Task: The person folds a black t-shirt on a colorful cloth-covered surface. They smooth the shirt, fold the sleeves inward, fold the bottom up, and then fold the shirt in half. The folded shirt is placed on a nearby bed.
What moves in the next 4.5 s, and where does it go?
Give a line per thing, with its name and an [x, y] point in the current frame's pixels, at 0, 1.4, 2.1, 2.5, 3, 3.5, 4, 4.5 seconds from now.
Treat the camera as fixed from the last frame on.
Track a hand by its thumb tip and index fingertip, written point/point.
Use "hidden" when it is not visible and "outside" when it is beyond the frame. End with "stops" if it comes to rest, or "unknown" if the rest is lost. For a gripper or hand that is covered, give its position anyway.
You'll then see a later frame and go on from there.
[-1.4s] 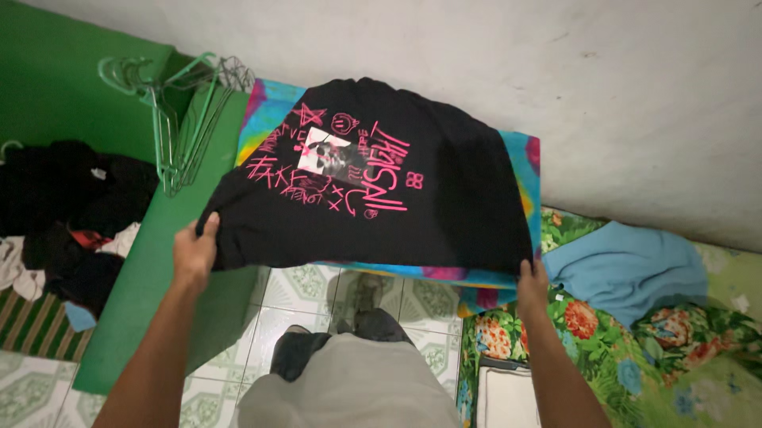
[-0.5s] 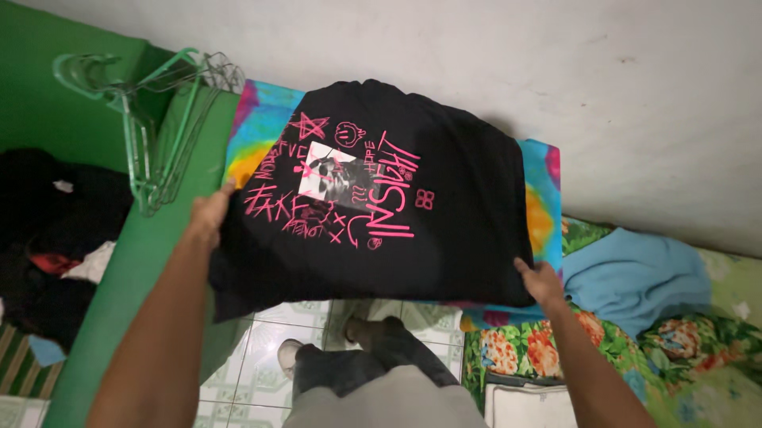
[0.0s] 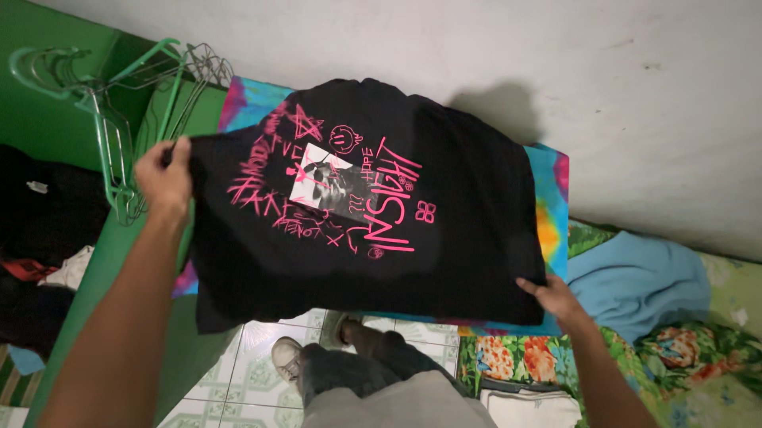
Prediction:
black t-shirt with pink print: [369, 208] [364, 210] [352, 213] [358, 214] [368, 197] [370, 201] [369, 198] [364, 200]
left hand: [184, 143]/[184, 149] [218, 282]/[210, 291] [182, 252]/[200, 238] [183, 245]/[198, 226] [205, 260]/[195, 264] [191, 186]/[179, 192] [235, 174]/[212, 168] [240, 163]/[220, 165]
right hand: [518, 281]/[520, 278] [298, 331]/[301, 308] [259, 321]/[258, 293] [276, 355]/[269, 348] [484, 270]/[507, 263] [533, 271]/[539, 269] [510, 217]/[519, 220] [508, 208]/[505, 206]

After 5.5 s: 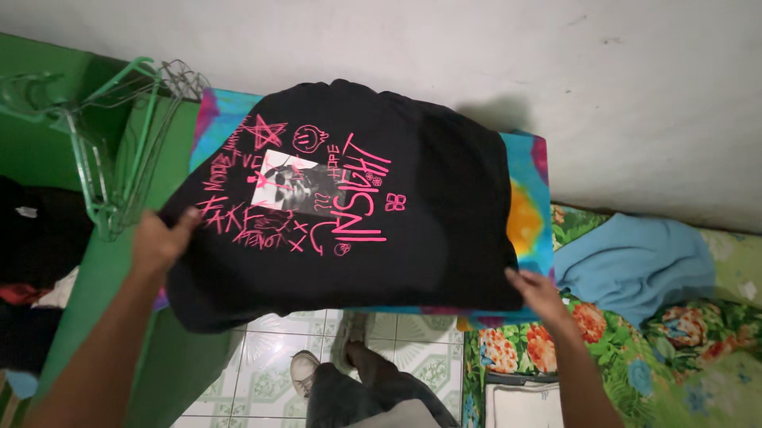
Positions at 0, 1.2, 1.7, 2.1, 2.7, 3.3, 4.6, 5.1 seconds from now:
black t-shirt with pink print: [345, 204] [340, 141] outside [394, 103] [396, 111] [363, 204] [357, 207] [355, 205]
left hand: [197, 213]/[165, 218] [151, 36]/[158, 72] outside outside/[141, 4] [130, 5]/[160, 14] [192, 237]/[196, 225] [212, 270]/[226, 277] [209, 278]/[200, 292]
right hand: [508, 275]/[511, 280] [637, 104]/[606, 101] outside [745, 103]/[703, 94] [723, 78]/[682, 75] [537, 264]/[531, 258] [518, 285]/[519, 287] [514, 280]/[516, 285]

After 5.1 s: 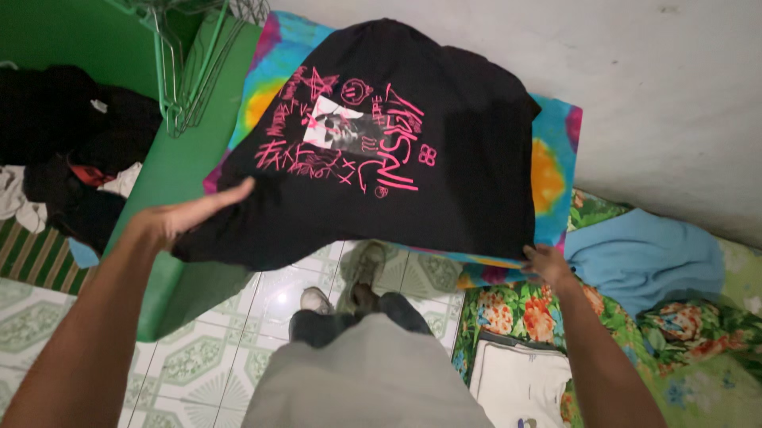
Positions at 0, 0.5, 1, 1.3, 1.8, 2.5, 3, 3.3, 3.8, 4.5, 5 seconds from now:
black t-shirt with pink print: [383, 149] [384, 150] [383, 156] [383, 154] [379, 151] [361, 146] [357, 153] [366, 155] [386, 143] [391, 154] [387, 155]
left hand: [250, 186]/[237, 204] [254, 270]/[212, 271] [259, 168]/[221, 157] [247, 166]/[227, 158] [230, 145]/[206, 151] [216, 196]/[233, 198] [196, 172]/[218, 172] [206, 175]/[217, 171] [231, 156]/[210, 155] [246, 127]/[222, 108] [324, 68]/[301, 59]
right hand: [524, 246]/[524, 252] [524, 247]/[525, 253] [524, 243]/[537, 253] [523, 248]/[532, 257] [522, 252]/[530, 257] [316, 257]/[319, 242] [270, 296]/[272, 298] [273, 314]/[310, 300] [499, 229]/[509, 225] [523, 230]/[529, 232] [514, 124]/[538, 129]

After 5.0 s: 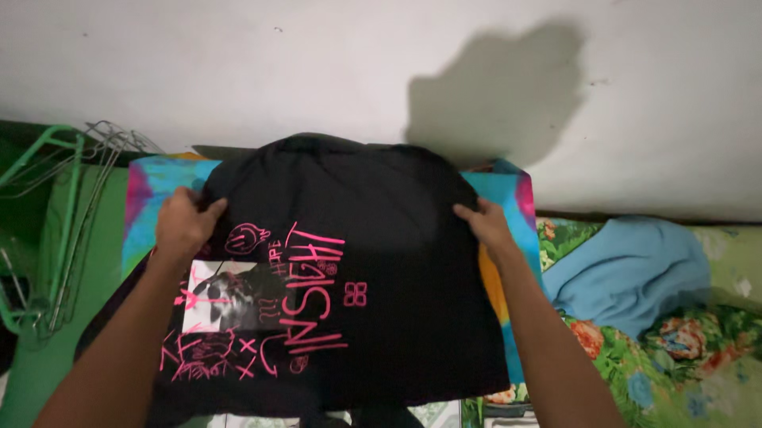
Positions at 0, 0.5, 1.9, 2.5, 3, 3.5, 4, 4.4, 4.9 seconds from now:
black t-shirt with pink print: [321, 279] [327, 272] [310, 286] [316, 283] [339, 264] [348, 274] stops
left hand: [223, 204]/[194, 199] [201, 193]/[189, 199] [97, 227]/[96, 234] [360, 188]/[366, 179] [468, 256]/[450, 245] [446, 219]/[444, 209] [417, 196]/[424, 193] [439, 145]/[443, 135] [417, 218]/[431, 179]
right hand: [453, 205]/[480, 197] [493, 175]/[506, 174] [498, 328]/[512, 339] [452, 269]/[463, 261] [461, 292]/[470, 277] [484, 285]/[479, 291] [471, 296]/[478, 295] [464, 322]/[475, 310] [476, 318]/[475, 324]

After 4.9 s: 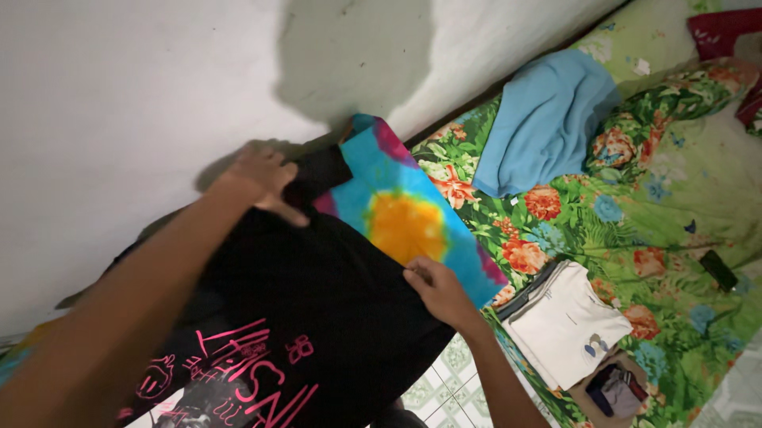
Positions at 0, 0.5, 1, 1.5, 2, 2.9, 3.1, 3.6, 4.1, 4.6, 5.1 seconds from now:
black t-shirt with pink print: [262, 319] [266, 313] [270, 297] [264, 310] [253, 293] [261, 308] [259, 313] [246, 327] [242, 327] [234, 328] [234, 321]
left hand: [299, 223]/[291, 176] [264, 162]/[263, 154] [290, 110]/[291, 115] [258, 192]/[250, 177] [129, 269]/[93, 253] [67, 298]/[64, 316] [82, 322]/[81, 331] [43, 370]/outside outside outside outside
right hand: [405, 273]/[410, 276] [438, 328]/[443, 297] [469, 337]/[486, 324] [462, 288]/[475, 282] [309, 147]/[306, 109] [328, 120]/[337, 109] [348, 133]/[350, 118] [326, 113]/[340, 96] [394, 280]/[406, 243] [447, 240]/[448, 235] [455, 275]/[452, 268]

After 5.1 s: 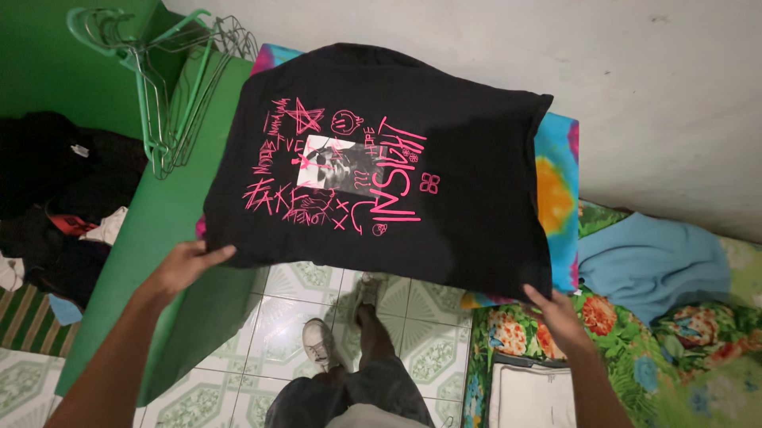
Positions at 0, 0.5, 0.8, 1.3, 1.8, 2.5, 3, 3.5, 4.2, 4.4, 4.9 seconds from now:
black t-shirt with pink print: [383, 169] [384, 171] [381, 170] [379, 164] [374, 163] [368, 152] [360, 155] [369, 156] [370, 153] [374, 150] [380, 149]
left hand: [228, 250]/[221, 252] [227, 242]/[214, 231] [211, 202]/[198, 173] [231, 140]/[227, 132] [240, 155]/[228, 143] [214, 182]/[212, 192] [219, 142]/[232, 140] [238, 122]/[246, 124] [241, 123]/[257, 130] [239, 156]/[218, 153] [238, 181]/[222, 204]
right hand: [531, 289]/[525, 287] [555, 288]/[556, 274] [554, 273]/[556, 261] [544, 216]/[543, 225] [528, 210]/[548, 203] [282, 243]/[298, 239] [282, 259]/[276, 248] [325, 216]/[332, 212] [493, 42]/[465, 49] [508, 169]/[519, 162] [532, 232]/[537, 232]

